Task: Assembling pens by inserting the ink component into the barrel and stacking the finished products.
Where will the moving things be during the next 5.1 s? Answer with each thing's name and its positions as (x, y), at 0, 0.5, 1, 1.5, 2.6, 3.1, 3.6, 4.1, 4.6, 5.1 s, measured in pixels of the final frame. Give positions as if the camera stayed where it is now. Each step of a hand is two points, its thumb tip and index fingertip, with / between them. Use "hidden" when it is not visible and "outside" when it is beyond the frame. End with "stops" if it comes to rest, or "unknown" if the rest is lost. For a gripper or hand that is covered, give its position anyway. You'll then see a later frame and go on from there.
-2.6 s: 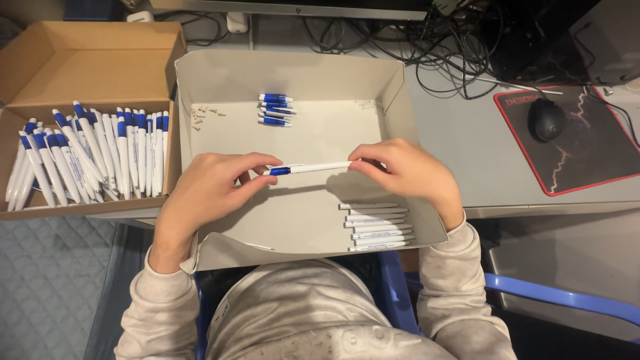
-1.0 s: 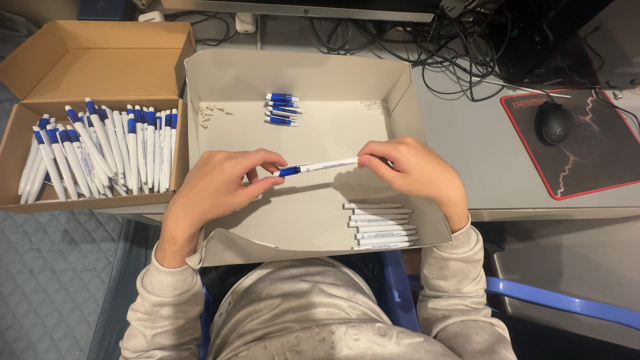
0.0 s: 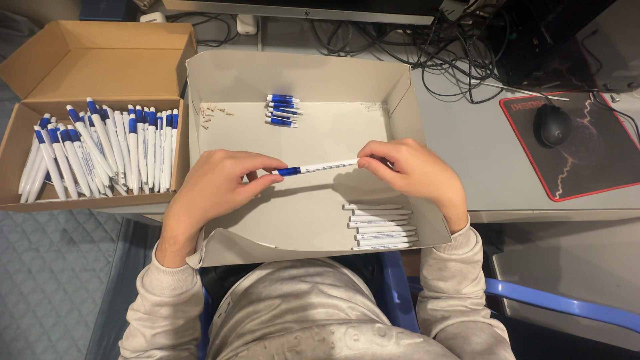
blue pen cap with white clip: (287, 171) (291, 176) (291, 174) (289, 168) (290, 167) (291, 168) (291, 168) (291, 163) (279, 153) (229, 116)
left hand: (276, 177)/(286, 169) (278, 180)/(289, 167) (277, 177)/(287, 173) (272, 170)/(284, 167) (270, 172)/(283, 168) (270, 172)/(284, 169) (271, 172)/(285, 168) (269, 167)/(280, 164) (260, 162)/(274, 156) (215, 132)/(222, 122)

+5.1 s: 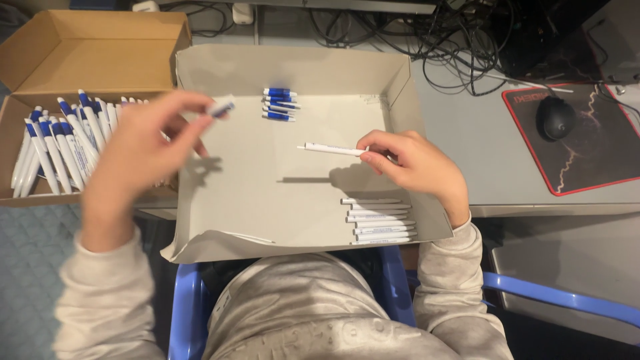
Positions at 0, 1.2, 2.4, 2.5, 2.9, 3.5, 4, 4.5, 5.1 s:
white pen barrel: (335, 150) (334, 153) (335, 155) (335, 154) (336, 154) (334, 161) (343, 172) stops
blue pen cap with white clip: (222, 107) (187, 72) (282, 89) stops
thin white ink refill: hidden hidden hidden hidden hidden hidden hidden (308, 179) (294, 178)
left hand: (208, 123)/(216, 113) (170, 66)/(184, 64) (248, 79)/(252, 92) (248, 78)/(252, 92) (244, 79)/(251, 90) (280, 167)/(282, 162) (287, 170)/(286, 176) (280, 175)/(270, 184) (256, 176)/(249, 180)
right hand: (365, 157)/(360, 157) (364, 159)/(359, 159) (365, 160)/(361, 160) (364, 160)/(361, 160) (364, 159)/(361, 159) (366, 159)/(356, 161) (360, 173)/(349, 166) (359, 170)/(357, 176) (361, 168)/(358, 175)

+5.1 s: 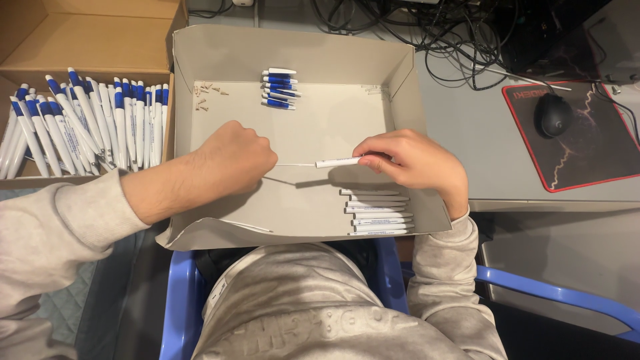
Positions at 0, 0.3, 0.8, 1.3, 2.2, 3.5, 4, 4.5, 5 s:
white pen barrel: (343, 162) (343, 160) (343, 158) (343, 156) (342, 162) (361, 202) (362, 219) hidden hidden
thin white ink refill: (293, 165) (284, 166) (249, 191) (237, 205) (239, 211) stops
left hand: (254, 162)/(246, 166) (247, 160)/(239, 164) (218, 179)/(214, 182) (236, 183)/(235, 183) (329, 179)/(336, 167) (312, 132)/(307, 134) (354, 102)/(348, 96) (354, 81)/(365, 96) (347, 77)/(326, 83)
right hand: (361, 156)/(358, 163) (361, 156)/(359, 163) (362, 157)/(358, 162) (362, 156)/(354, 158) (359, 158)/(349, 159) (366, 202)/(367, 203) (379, 223)/(387, 215) (384, 231)/(390, 218) (380, 209)/(388, 208)

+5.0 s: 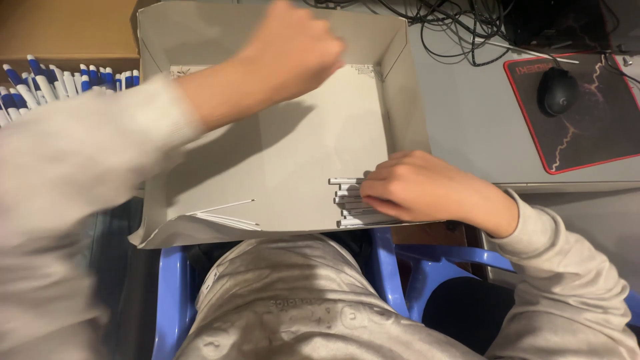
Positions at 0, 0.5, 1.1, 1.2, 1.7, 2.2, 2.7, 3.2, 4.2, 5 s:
white pen with blue cap: hidden hidden hidden hidden hidden hidden hidden hidden (50, 24) (287, 132)
left hand: (334, 56)/(311, 64) (77, 105)/(60, 95) (57, 96)/(37, 116) (60, 99)/(53, 130) (57, 89)/(33, 94) (49, 82)/(31, 80) (47, 81)/(37, 63) (45, 77)/(35, 65) (81, 35)/(56, 20) (245, 145)/(242, 139)
right hand: (371, 198)/(380, 197) (379, 175)/(367, 176) (381, 173)/(371, 169) (383, 174)/(374, 169) (381, 176)/(373, 170) (389, 190)/(347, 181) (432, 305)/(439, 317) (339, 166)/(298, 160) (346, 147)/(340, 157) (332, 142)/(330, 125)

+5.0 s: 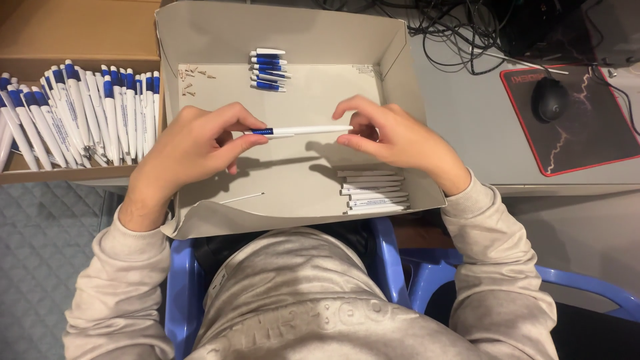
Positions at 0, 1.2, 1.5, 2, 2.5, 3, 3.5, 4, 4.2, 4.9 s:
white pen with blue cap: (300, 130) (310, 143) (312, 139) (313, 139) (312, 135) (312, 135) (312, 136) stops
left hand: (260, 142)/(257, 136) (274, 152)/(283, 137) (277, 153)/(284, 139) (268, 145)/(279, 146) (273, 149)/(283, 130) (267, 139)/(279, 141) (274, 150)/(284, 132) (268, 142)/(279, 145) (266, 139)/(273, 151) (278, 158)/(284, 137)
right hand: (342, 141)/(341, 125) (350, 133)/(365, 157) (357, 125)/(363, 154) (353, 132)/(366, 154) (354, 130)/(367, 150) (353, 133)/(359, 146) (355, 127)/(359, 146) (353, 132)/(357, 146) (353, 131)/(358, 148) (357, 126)/(362, 148)

